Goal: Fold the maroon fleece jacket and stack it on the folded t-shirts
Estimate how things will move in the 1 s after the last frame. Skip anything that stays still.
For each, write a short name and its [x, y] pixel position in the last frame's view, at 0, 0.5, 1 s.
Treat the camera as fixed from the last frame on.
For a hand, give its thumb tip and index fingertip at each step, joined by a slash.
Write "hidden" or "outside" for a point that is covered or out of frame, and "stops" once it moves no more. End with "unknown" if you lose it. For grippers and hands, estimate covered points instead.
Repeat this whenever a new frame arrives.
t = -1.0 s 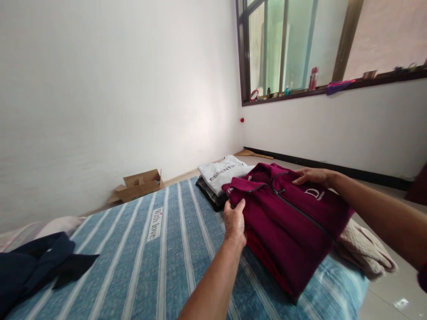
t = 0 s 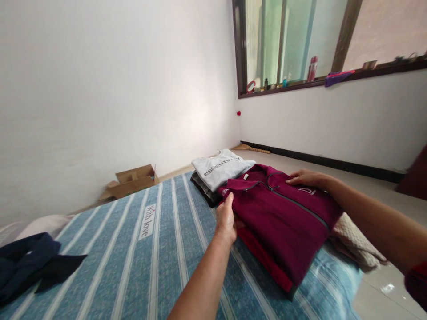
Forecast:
left hand: [232, 194]/[238, 198] [229, 191]/[235, 198] [241, 198]/[242, 200]
right hand: [287, 182]/[287, 184] [278, 207]/[280, 195] [279, 206]/[279, 198]

